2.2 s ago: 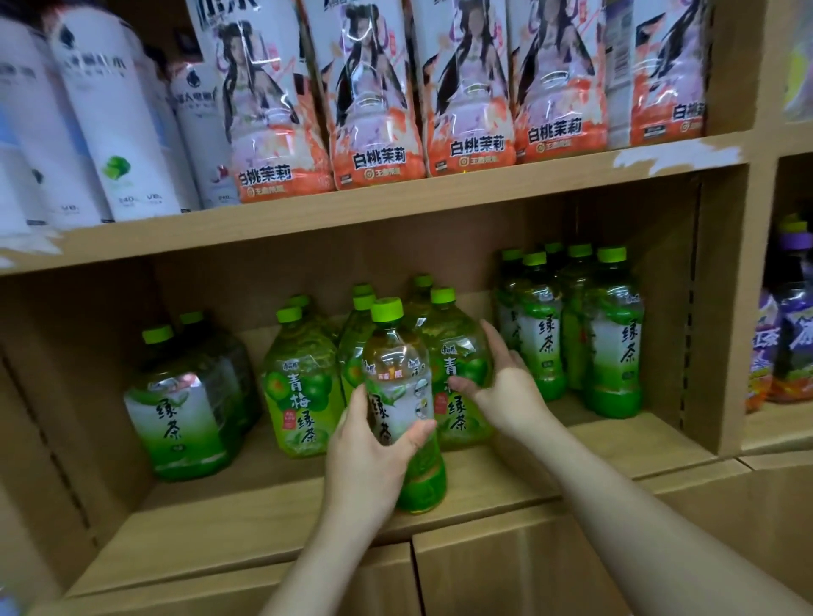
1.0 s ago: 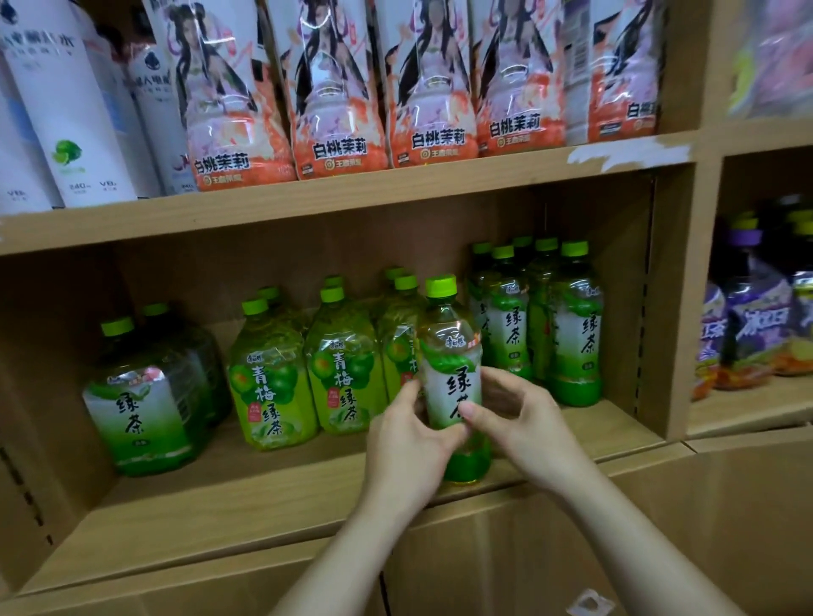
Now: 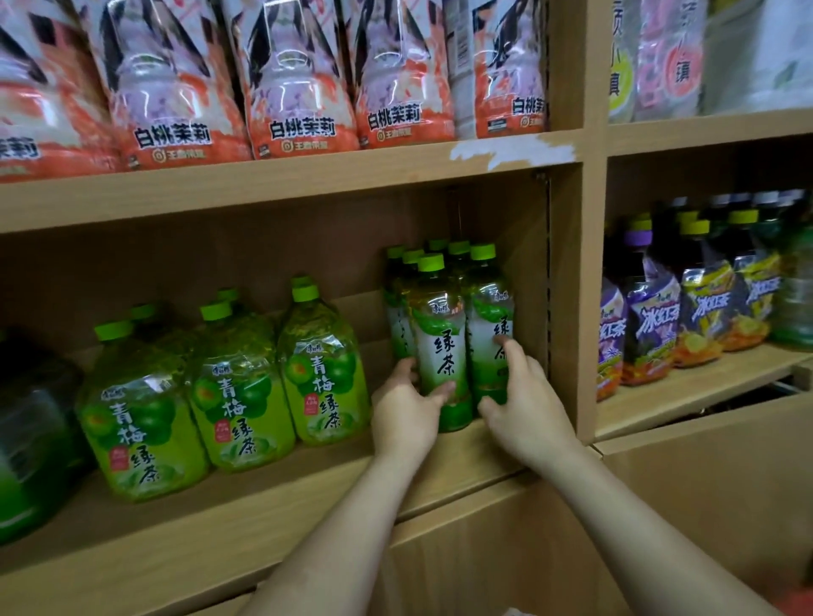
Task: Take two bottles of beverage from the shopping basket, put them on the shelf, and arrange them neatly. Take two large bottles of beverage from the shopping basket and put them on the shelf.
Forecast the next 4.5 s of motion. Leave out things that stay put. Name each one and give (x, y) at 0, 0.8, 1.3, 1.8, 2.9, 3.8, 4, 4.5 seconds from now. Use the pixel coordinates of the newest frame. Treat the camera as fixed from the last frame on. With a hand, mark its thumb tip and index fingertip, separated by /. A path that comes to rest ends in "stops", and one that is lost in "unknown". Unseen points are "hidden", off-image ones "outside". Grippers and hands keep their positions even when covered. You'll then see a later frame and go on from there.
left hand: (454, 381)/(418, 359) outside outside outside outside outside outside (668, 481)/(483, 312)
right hand: (481, 396)/(497, 332) outside unknown

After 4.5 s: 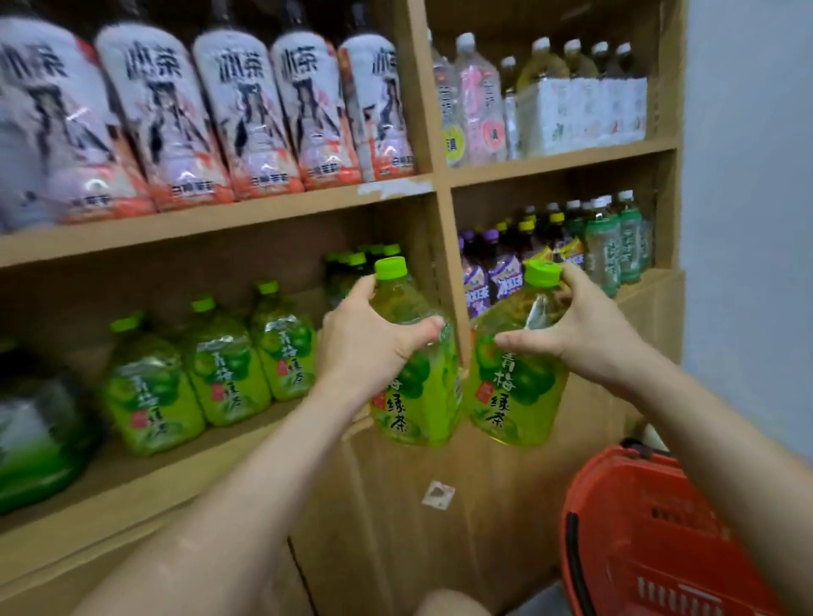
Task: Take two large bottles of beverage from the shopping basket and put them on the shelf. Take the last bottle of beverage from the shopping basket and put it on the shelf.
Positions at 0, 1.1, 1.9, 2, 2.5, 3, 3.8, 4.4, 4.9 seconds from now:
large green plum tea bottle: (412, 362) (180, 414) (152, 405) (152, 405) (151, 403) (146, 410) stops
large green plum tea bottle: (517, 362) (271, 377) (234, 381) stops
left hand: (444, 315)/(379, 269) (209, 366)/(130, 345) (190, 408)/(95, 371) (191, 409)/(97, 372) (187, 427)/(113, 363) (329, 367)/(337, 339) outside outside outside
right hand: (492, 346)/(523, 287) (242, 337)/(263, 311) (213, 335)/(249, 322) (216, 336)/(260, 324) (230, 408)/(216, 337) (422, 387)/(407, 347) outside outside outside

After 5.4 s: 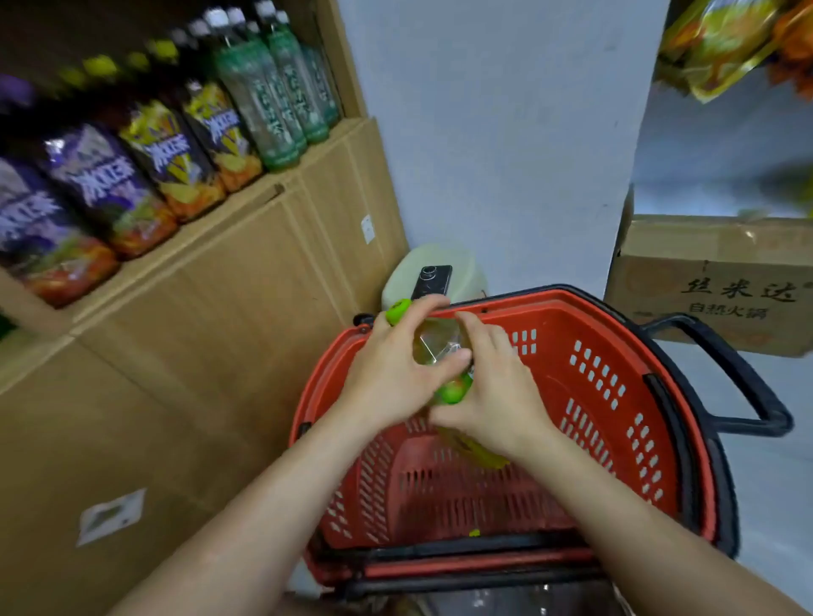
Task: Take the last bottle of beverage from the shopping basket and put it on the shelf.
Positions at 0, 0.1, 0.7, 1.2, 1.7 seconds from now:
large green plum tea bottle: (451, 385) (438, 390) hidden hidden outside
left hand: (469, 359)/(453, 298) (440, 345)/(421, 266) outside unknown
right hand: (426, 414)/(451, 312) (413, 395)/(436, 311) outside outside outside

